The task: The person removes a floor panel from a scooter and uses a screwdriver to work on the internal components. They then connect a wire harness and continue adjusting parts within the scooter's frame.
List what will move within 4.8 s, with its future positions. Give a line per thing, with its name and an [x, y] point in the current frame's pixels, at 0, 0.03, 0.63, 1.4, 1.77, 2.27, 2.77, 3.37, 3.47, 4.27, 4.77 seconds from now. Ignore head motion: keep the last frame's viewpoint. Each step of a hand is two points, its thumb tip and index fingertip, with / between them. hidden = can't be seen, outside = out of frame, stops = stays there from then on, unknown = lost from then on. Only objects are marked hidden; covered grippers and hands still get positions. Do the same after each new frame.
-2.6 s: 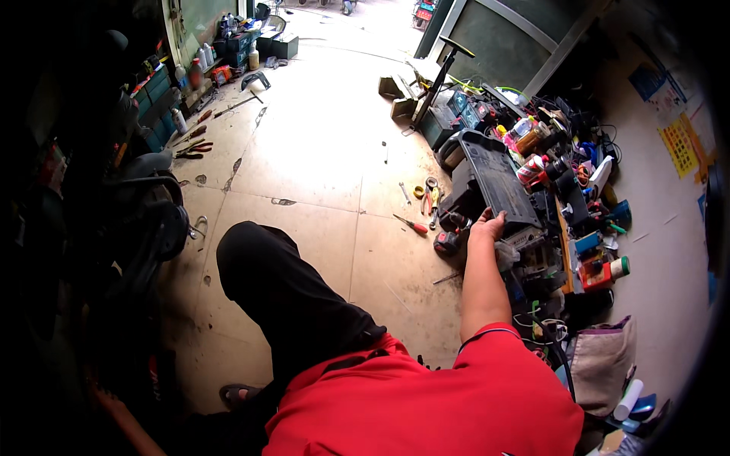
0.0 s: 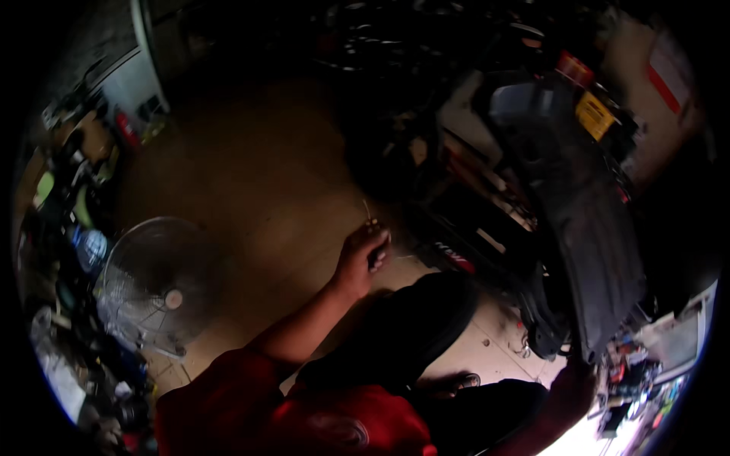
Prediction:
black plastic scooter floor panel: [576, 217] [543, 206] [299, 298] [223, 396] [246, 395] hidden hidden hidden hidden hidden hidden
yellow and black screwdriver: [372, 228] [358, 239] [283, 337] [208, 431] [270, 384] [388, 272] [393, 310] [395, 288] [395, 287] [403, 238] [402, 194]
dusty gray rubber sheet: hidden hidden hidden hidden hidden [465, 228] [465, 228] [441, 217] [442, 215] [486, 174] [475, 157]
wire harness with red terminals: hidden hidden hidden hidden [439, 221] [439, 221] [439, 221] [428, 229] [429, 228] [502, 164] [509, 196]
left hand: [383, 230]/[385, 241] [371, 242]/[372, 254] [286, 320]/[286, 332] [213, 415]/[217, 419] [264, 339]/[261, 344] [399, 277]/[391, 281] [400, 318]/[395, 316] [406, 295]/[401, 293] [406, 294]/[401, 292] [415, 248]/[416, 246] [415, 191]/[410, 191]
right hand: [593, 375]/[594, 360] [579, 363]/[580, 348] [337, 321]/[340, 317] [374, 299]/[372, 279] [506, 265]/[506, 255] [505, 258]/[507, 250] [450, 243]/[448, 236] [438, 240]/[440, 231] [441, 237]/[443, 231] [512, 180]/[514, 178] [486, 198]/[486, 196]

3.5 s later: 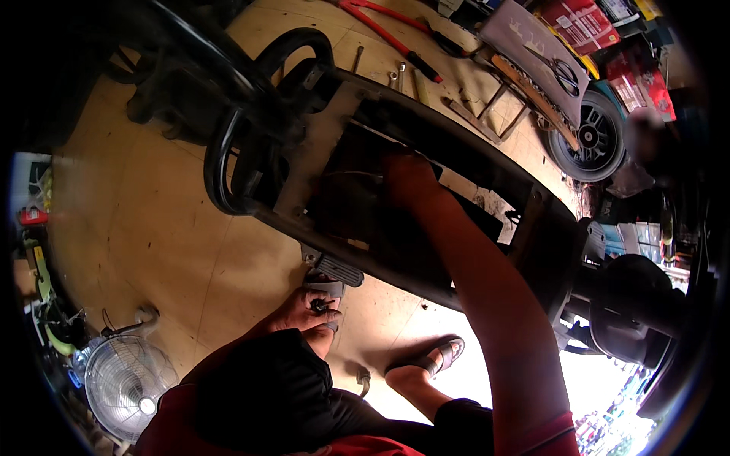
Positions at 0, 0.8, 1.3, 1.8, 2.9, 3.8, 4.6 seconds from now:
yellow and black screwdriver: [321, 307] [284, 296] [221, 248] [169, 265] [182, 267] [180, 272] [178, 276]
dusty gray rubber sheet: [363, 203] [498, 114] [386, 217] [237, 126] [246, 137] [235, 132] [244, 135]
wire harness with red terminals: [358, 173] [566, 84] [555, 170] [370, 188] stops
brown cardboard piece: hidden [420, 229] [420, 229] [405, 214] [395, 222] stops
left hand: [340, 315]/[332, 310] [313, 312]/[316, 301] [253, 212]/[244, 209] [188, 220]/[190, 212] [205, 224]/[204, 221] [204, 228]/[203, 226] [199, 231]/[204, 239]
right hand: [383, 184]/[387, 166] [584, 145]/[583, 123] [489, 189]/[486, 167] [409, 248]/[427, 234] [419, 185]/[420, 178] [400, 182]/[407, 178] [437, 206]/[433, 173]

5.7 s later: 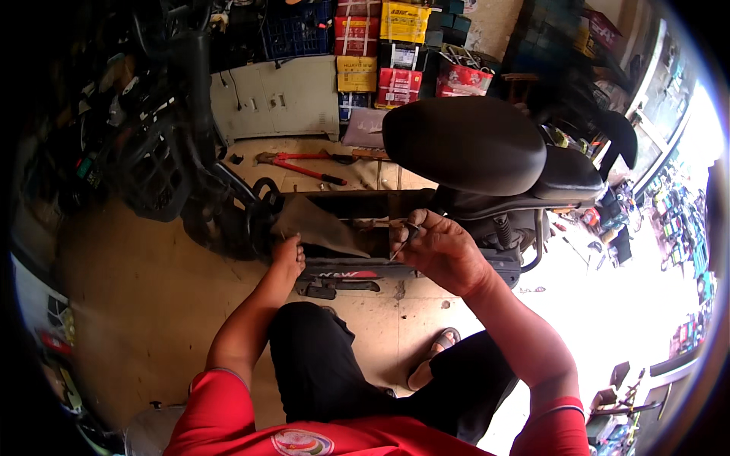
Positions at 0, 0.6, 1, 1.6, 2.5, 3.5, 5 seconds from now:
yellow and black screwdriver: hidden [351, 212] [347, 216] [332, 209] hidden hidden hidden
dusty gray rubber sheet: [316, 226] [304, 218] stops
bunch of keys: [407, 237] [394, 230] [398, 233] [382, 227] [317, 119] outside outside
black scooter handlebar and steering column: [182, 46] [182, 46] [182, 46] [182, 46] [182, 46] [206, 35] [207, 37]
left hand: [297, 232]/[296, 242] [376, 225]/[374, 231] [375, 223]/[373, 232] [360, 210]/[354, 221] unknown
right hand: [425, 238]/[415, 224] [421, 241]/[417, 235] [415, 240]/[409, 234] [403, 240]/[392, 228] [327, 108]/[320, 125] outside outside

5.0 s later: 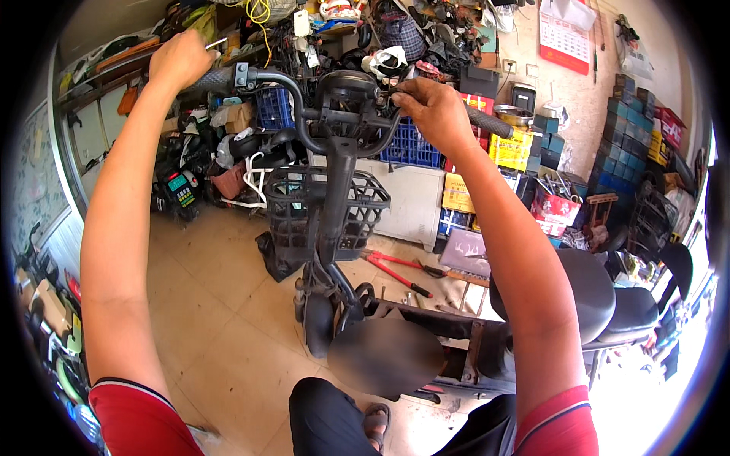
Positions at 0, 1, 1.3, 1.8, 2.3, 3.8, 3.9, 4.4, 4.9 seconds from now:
yellow and black screwdriver: [212, 46] [215, 42] [217, 44] [219, 41] [216, 42] [371, 319] [371, 320] [374, 299] [374, 321]
dusty gray rubber sheet: [398, 331] [398, 331] [398, 331] [398, 331] [398, 331] [394, 344] [393, 345] [421, 305] [433, 278]
bunch of keys: [395, 97] [387, 99] [385, 107] [386, 113] [387, 121] hidden hidden hidden hidden
left hand: [213, 52]/[198, 51] [213, 50]/[201, 49] [216, 51]/[202, 50] [216, 49]/[202, 49] [216, 50]/[201, 51] [380, 296]/[376, 312] [381, 295]/[377, 312] [382, 296]/[382, 311] [383, 297]/[388, 312]
right hand: [401, 97]/[403, 94] [388, 93]/[402, 104] [390, 87]/[400, 109] [372, 89]/[389, 66] [296, 226]/[321, 222] [409, 340]/[414, 330] [409, 340]/[414, 330] [448, 304]/[450, 299] [460, 269]/[457, 264]

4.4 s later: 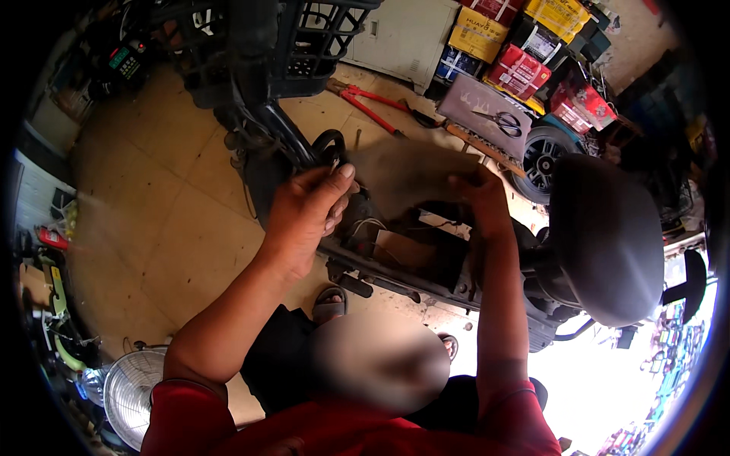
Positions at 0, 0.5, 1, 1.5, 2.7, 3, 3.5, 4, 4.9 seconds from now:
yellow and black screwdriver: [335, 173] [334, 217] [327, 217] [327, 207] [333, 209] [331, 215] [349, 193] [382, 248] hidden
dusty gray rubber sheet: [411, 174] [430, 134] [367, 121] stops
wire harness with red terminals: [367, 223] [367, 223] [367, 223] [369, 217] [381, 212] [383, 208] [425, 206] [415, 273] [222, 349]
left hand: [350, 169]/[349, 195] [353, 173]/[360, 198] [346, 169]/[356, 196] [343, 162]/[356, 186] [345, 161]/[361, 187] [348, 166]/[362, 191] [383, 196]/[380, 202] [410, 275]/[392, 247] [225, 337]/[225, 343]
right hand: [450, 181]/[453, 171] [472, 131]/[466, 123] [380, 250]/[383, 242] [379, 233]/[385, 231] [383, 227]/[395, 228] [388, 220]/[395, 215] [431, 170]/[438, 181] [408, 222]/[398, 239] [435, 249]/[429, 248]

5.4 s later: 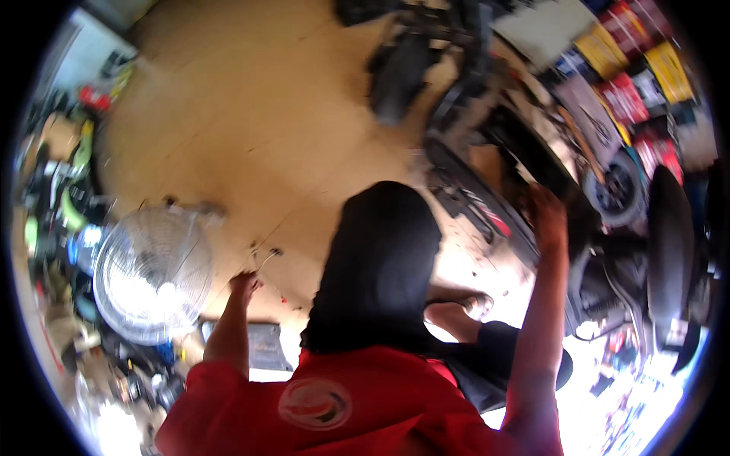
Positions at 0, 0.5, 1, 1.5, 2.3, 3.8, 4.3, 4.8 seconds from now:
yellow and black screwdriver: hidden hidden hidden [304, 230] [325, 222] [383, 181] hidden hidden
wire harness with red terminals: [262, 271] [256, 255] [256, 255] [256, 255] [256, 255] [256, 255] [256, 255] hidden
brown cardboard piece: [488, 165] [488, 165] [485, 169] [479, 158] [536, 126] hidden hidden hidden
small metal screws: hidden hidden hidden hidden hidden hidden [412, 166] [454, 155]
left hand: [257, 269]/[256, 273] [243, 273]/[245, 283] [296, 225]/[299, 231] [305, 212]/[309, 219] [327, 207]/[327, 216] [383, 166]/[389, 177] [394, 143]/[421, 152] [442, 132]/[464, 150]
right hand: [536, 188]/[530, 190] [518, 187]/[517, 187] [490, 186]/[502, 178] [482, 187]/[494, 181] [546, 139]/[541, 152] [486, 165]/[485, 164] [484, 172]/[489, 167] [489, 174]/[491, 174]

